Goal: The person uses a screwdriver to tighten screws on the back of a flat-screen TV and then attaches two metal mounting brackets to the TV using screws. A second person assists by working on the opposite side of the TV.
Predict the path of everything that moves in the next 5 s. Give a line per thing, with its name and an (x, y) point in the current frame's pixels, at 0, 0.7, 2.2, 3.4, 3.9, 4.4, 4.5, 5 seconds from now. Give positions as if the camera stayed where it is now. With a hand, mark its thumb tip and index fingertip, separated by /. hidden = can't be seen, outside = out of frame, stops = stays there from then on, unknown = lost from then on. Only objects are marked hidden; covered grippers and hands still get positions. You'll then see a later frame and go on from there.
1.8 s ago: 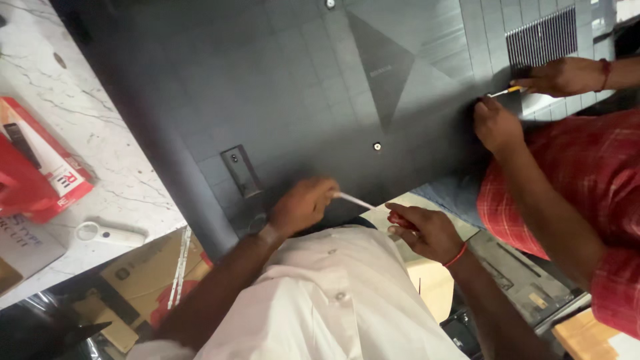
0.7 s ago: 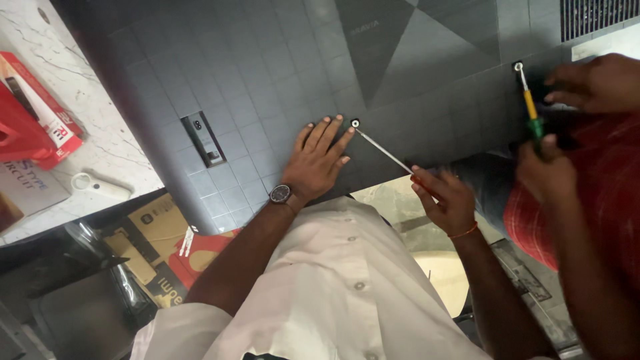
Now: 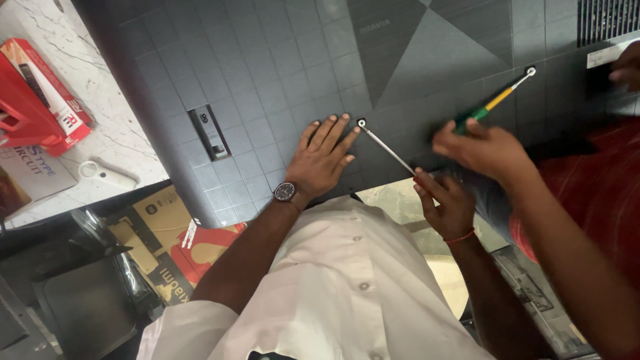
red-handled screwdriver: (409, 169) (413, 161) (353, 171) (302, 75) (360, 61) (397, 89) (402, 88) (414, 160)
left hand: (351, 158)/(356, 128) (353, 160)/(360, 130) (340, 201)/(339, 185) (277, 51)/(284, 38) unknown
right hand: (416, 185)/(417, 171) (423, 178)/(421, 163) (332, 199)/(350, 174) (298, 87)/(293, 52) (371, 69)/(357, 50) (414, 79)/(407, 67) (422, 83)/(414, 69) (415, 165)/(427, 158)

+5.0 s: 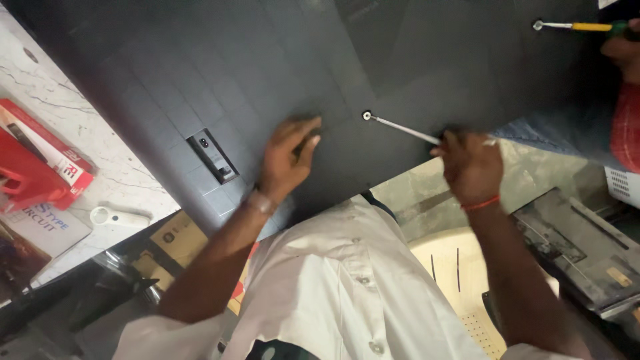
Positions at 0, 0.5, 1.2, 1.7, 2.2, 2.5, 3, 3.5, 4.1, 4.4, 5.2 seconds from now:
red-handled screwdriver: (432, 139) (360, 159) (317, 63) (388, 61) (361, 50) (320, 51) (336, 56) (376, 67) (425, 84) (437, 116) (403, 136)
left hand: (318, 138)/(319, 118) (340, 217)/(331, 187) (284, 33)/(278, 10) (424, 1)/(413, 5) outside/(358, 4) (296, 5)/(295, 7) unknown
right hand: (434, 144)/(446, 135) (343, 169)/(363, 141) (359, 64)/(372, 48) (400, 75)/(381, 54) (374, 62)/(360, 56) (339, 62)/(329, 60) (348, 67)/(337, 52) (371, 77)/(374, 62) (415, 96)/(424, 85) (420, 124)/(438, 121) (405, 155)/(402, 136)

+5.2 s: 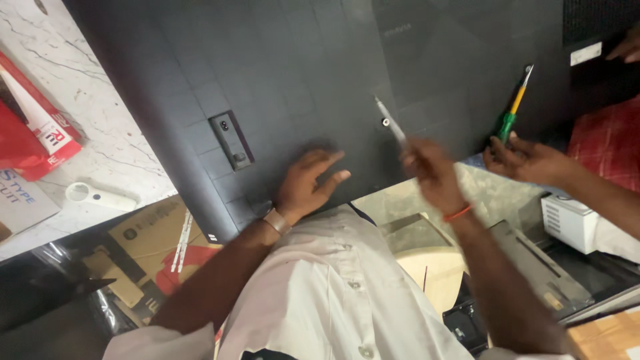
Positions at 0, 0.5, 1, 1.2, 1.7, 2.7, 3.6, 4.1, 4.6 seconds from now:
red-handled screwdriver: (404, 142) (338, 162) (337, 162) (338, 163) (341, 163) (343, 161) (325, 142) (322, 117) (318, 138)
left hand: (346, 178)/(341, 154) (323, 191)/(318, 167) (322, 188)/(319, 166) (324, 186)/(320, 166) (327, 181)/(325, 170) (329, 180)/(326, 170) (315, 149)/(304, 141) (311, 110)/(292, 111) (297, 108)/(277, 133)
right hand: (405, 160)/(403, 142) (345, 153)/(340, 156) (353, 146)/(346, 152) (354, 147)/(348, 153) (354, 147)/(348, 154) (357, 147)/(351, 153) (376, 151)/(366, 159) (374, 152)/(365, 162) (373, 148)/(356, 156)

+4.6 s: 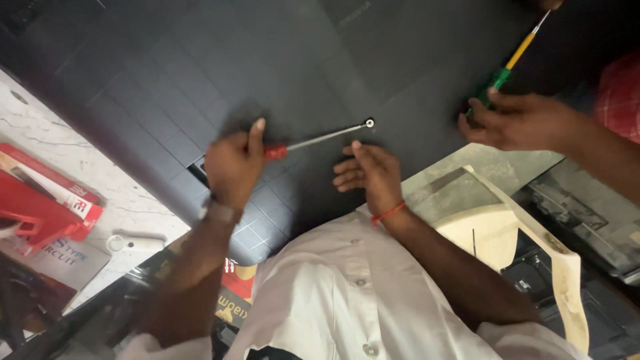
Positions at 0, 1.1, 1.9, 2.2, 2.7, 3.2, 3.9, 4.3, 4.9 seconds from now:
red-handled screwdriver: (295, 146) (295, 150) (296, 155) (292, 168) (257, 100) (242, 22) (244, 17) (233, 12) outside
left hand: (262, 122)/(252, 151) (250, 124)/(248, 153) (264, 145)/(256, 168) (261, 196)/(263, 215) (266, 148)/(252, 146) (247, 71)/(231, 65) (247, 66)/(232, 61) (226, 57)/(214, 54) outside
right hand: (357, 143)/(344, 153) (343, 129)/(330, 145) (326, 137)/(317, 148) (286, 176)/(284, 181) (259, 108)/(259, 107) (236, 1)/outside outside outside outside

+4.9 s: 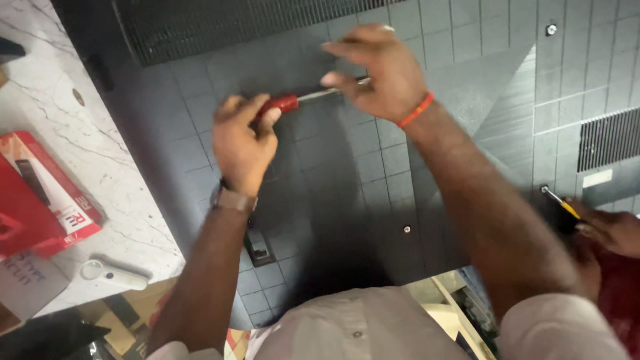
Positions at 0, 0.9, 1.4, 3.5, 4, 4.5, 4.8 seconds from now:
red-handled screwdriver: (305, 97) (303, 32) (286, 93) hidden hidden (372, 14) (439, 34)
right hand: (328, 83)/(330, 48) (279, 21)/(290, 15) (300, 81)/(286, 62) unknown

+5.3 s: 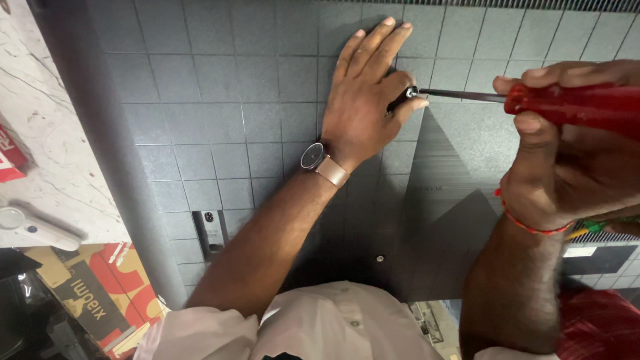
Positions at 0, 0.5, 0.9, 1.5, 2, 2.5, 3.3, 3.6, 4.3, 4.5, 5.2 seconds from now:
red-handled screwdriver: (520, 100) (516, 102) (507, 107) (498, 107) (498, 109) (472, 131) (472, 125) (466, 121) (470, 113) (465, 126) (504, 128)
left hand: (426, 102)/(405, 92) (426, 100)/(405, 96) (424, 100)/(403, 95) (422, 96)/(403, 94) (421, 94)/(405, 94) (417, 90)/(403, 94) (420, 100)/(409, 93) (421, 93)/(410, 93) (419, 97)/(411, 87) (414, 98)/(413, 89) (435, 113)/(428, 96)
right hand: (533, 103)/(572, 80) (533, 110)/(566, 84) (518, 113)/(551, 90) (511, 128)/(543, 100) (522, 146)/(541, 115) (546, 261)/(544, 234) (608, 193)/(534, 161) (557, 163)/(532, 171) outside/(549, 141) (598, 205)/(526, 147) (507, 161)/(515, 109)

